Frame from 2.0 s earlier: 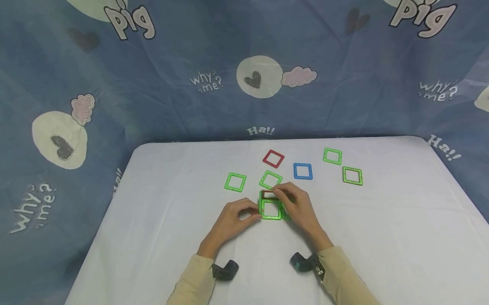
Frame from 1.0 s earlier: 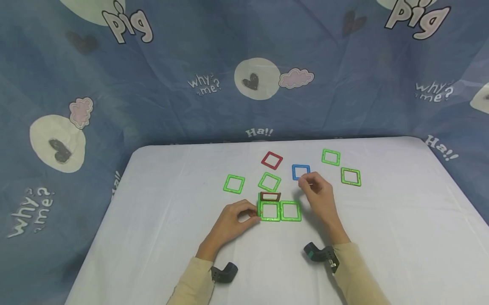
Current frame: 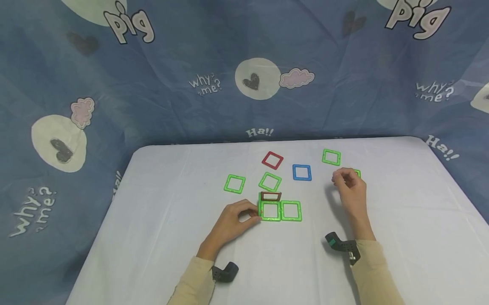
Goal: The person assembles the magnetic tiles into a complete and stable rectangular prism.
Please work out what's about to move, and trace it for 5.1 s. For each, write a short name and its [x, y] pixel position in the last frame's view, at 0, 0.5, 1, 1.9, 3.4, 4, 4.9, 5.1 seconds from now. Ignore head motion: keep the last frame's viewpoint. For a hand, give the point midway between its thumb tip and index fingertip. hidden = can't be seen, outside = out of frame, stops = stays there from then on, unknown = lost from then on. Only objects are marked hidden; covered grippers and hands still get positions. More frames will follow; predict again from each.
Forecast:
green and red square magnetic tile: [354, 174] [354, 174] [354, 174] [351, 177] [372, 179] [364, 178] [349, 178] [346, 179]
right hand: [327, 173] [338, 173] [343, 176] [342, 181] [369, 175] [367, 178] [349, 179] [346, 179]

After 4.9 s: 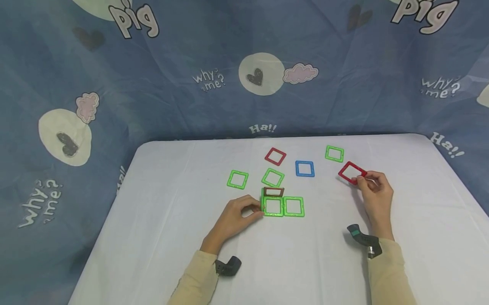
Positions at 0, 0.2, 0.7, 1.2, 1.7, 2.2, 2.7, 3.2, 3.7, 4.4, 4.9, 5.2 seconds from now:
green and red square magnetic tile: [352, 174] [350, 175] [344, 175] [337, 176] [329, 178] [320, 181] [317, 183] [313, 184] [309, 186] [307, 187] stops
right hand: [352, 175] [349, 176] [343, 176] [336, 178] [329, 180] [320, 182] [317, 183] [314, 184] [310, 186] [307, 188] stops

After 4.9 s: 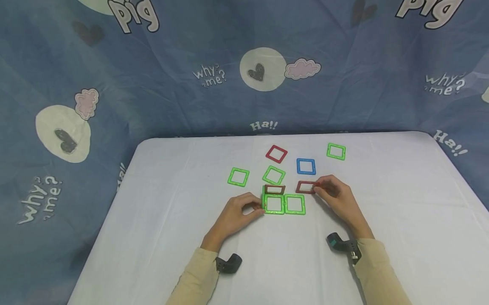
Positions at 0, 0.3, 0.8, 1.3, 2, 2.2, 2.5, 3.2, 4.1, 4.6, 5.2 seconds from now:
green and red square magnetic tile: [306, 187] [306, 188] [305, 188] [305, 188] [300, 189] stops
right hand: [307, 186] [306, 187] [306, 188] [305, 188] [301, 189] [299, 189] stops

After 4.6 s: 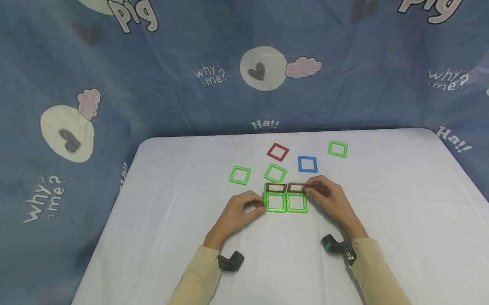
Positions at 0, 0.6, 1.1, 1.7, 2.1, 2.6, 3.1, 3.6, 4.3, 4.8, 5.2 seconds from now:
right hand: [298, 187] [297, 187] [297, 188] [308, 182] [318, 176] [327, 166] [331, 160] [331, 151] [326, 151] [324, 156] [327, 155]

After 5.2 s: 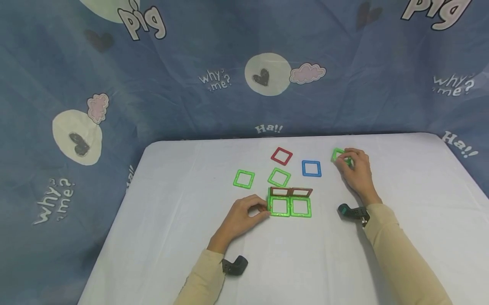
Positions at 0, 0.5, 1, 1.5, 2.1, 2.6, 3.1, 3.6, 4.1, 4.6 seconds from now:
green square magnetic tile: [342, 157] [345, 157] [348, 158] [348, 162] [349, 169] [349, 176] [345, 180] [342, 184] [338, 188] [331, 194]
right hand: [330, 159] [335, 156] [340, 153] [339, 157] [341, 162] [341, 168] [338, 170] [335, 174] [331, 177] [326, 181]

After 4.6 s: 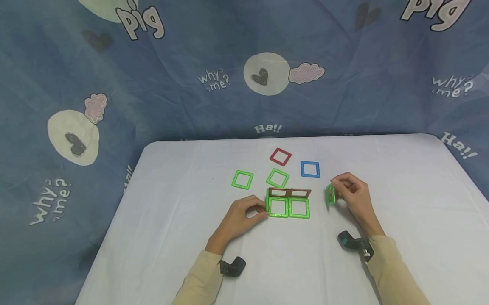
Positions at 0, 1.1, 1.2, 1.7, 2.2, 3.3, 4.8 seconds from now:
green square magnetic tile: [330, 195] [320, 201] [320, 200] [319, 202] [317, 203] stops
right hand: [325, 182] [313, 188] [313, 188] [312, 189] [311, 190] [308, 191] [305, 190]

